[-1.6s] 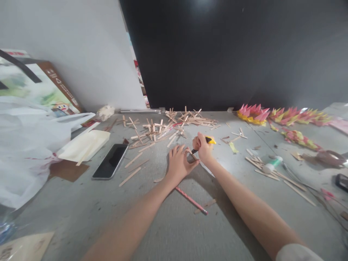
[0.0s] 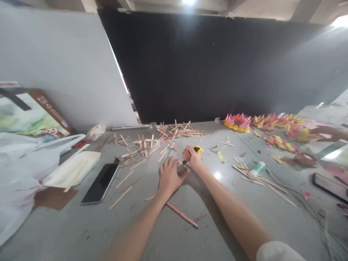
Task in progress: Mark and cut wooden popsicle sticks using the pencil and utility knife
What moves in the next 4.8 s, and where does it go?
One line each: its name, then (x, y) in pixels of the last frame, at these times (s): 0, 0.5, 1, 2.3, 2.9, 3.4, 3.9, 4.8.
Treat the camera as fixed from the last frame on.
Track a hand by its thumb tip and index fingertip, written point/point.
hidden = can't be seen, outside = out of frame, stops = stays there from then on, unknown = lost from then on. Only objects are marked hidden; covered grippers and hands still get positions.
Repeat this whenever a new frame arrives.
yellow and black utility knife: (195, 152) (193, 152) (178, 158) (189, 154) (196, 157) (199, 155) (197, 169) (202, 160)
left hand: (187, 170)/(181, 161) (188, 170)/(182, 161) (184, 172)/(182, 160) (187, 171)/(182, 162) (189, 170)/(182, 160) (188, 170)/(181, 160) (186, 168)/(180, 159) (176, 166)/(178, 167)
right hand: (185, 144)/(191, 156) (182, 145)/(189, 157) (168, 159)/(176, 164) (178, 148)/(185, 158) (187, 150)/(193, 163) (191, 144)/(196, 156) (190, 167)/(188, 169) (197, 157)/(194, 156)

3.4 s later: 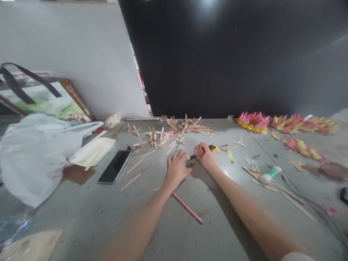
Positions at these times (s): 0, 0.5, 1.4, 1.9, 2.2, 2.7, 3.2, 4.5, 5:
yellow and black utility knife: (207, 151) (204, 164) (210, 157) (205, 164) (199, 166) (197, 167) (195, 166) (197, 167) (199, 168)
wooden popsicle stick: (188, 157) (187, 157) (187, 156) (179, 147) (178, 147) (179, 147) (179, 146) (182, 147) (182, 147)
left hand: (194, 164)/(188, 154) (192, 162)/(187, 153) (182, 159)/(185, 160) (179, 150)/(181, 148) (181, 151)/(179, 146) (183, 150)/(179, 144) (183, 150)/(180, 144) (185, 153)/(183, 147) (186, 153)/(184, 149)
right hand: (200, 139)/(203, 152) (197, 162)/(195, 163) (205, 153)/(202, 151) (198, 165)/(195, 159) (194, 168)/(190, 156) stops

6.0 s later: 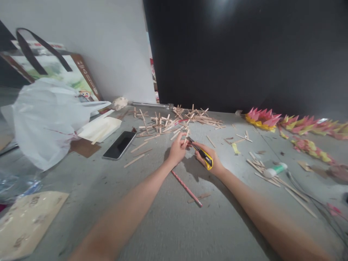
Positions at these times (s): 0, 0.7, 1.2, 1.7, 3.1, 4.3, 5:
yellow and black utility knife: (203, 154) (202, 154) (203, 154) (203, 155) (204, 148) (197, 144) (199, 146)
left hand: (190, 142)/(188, 137) (191, 144)/(189, 137) (189, 144)/(189, 138) (189, 146)/(189, 137) (188, 143)/(189, 135) (185, 141)/(183, 133) (188, 144)/(184, 129)
right hand: (196, 153)/(192, 145) (196, 153)/(191, 145) (196, 153)/(191, 146) (196, 154)/(192, 146) (198, 150)/(202, 145) (206, 143)/(202, 145) (207, 151)/(201, 148)

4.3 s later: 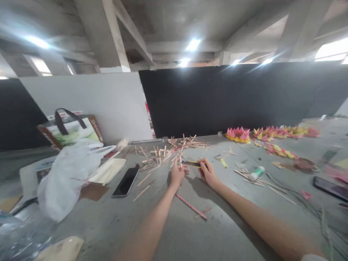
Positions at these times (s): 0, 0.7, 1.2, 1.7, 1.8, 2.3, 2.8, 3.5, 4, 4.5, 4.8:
right hand: (200, 162)/(197, 164) (202, 168)/(198, 167) (203, 166)/(197, 165) (203, 166)/(196, 165) (203, 167)/(196, 166) (203, 167)/(197, 166) (203, 167)/(197, 165) (203, 167)/(197, 165) (203, 167)/(197, 164) stops

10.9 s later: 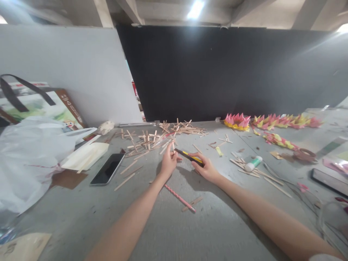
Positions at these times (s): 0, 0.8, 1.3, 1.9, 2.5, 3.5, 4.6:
right hand: (192, 162)/(188, 156) (191, 166)/(184, 157) (191, 166)/(185, 156) (190, 166)/(185, 158) (187, 168)/(182, 159) (186, 164)/(181, 157) (186, 162)/(181, 156)

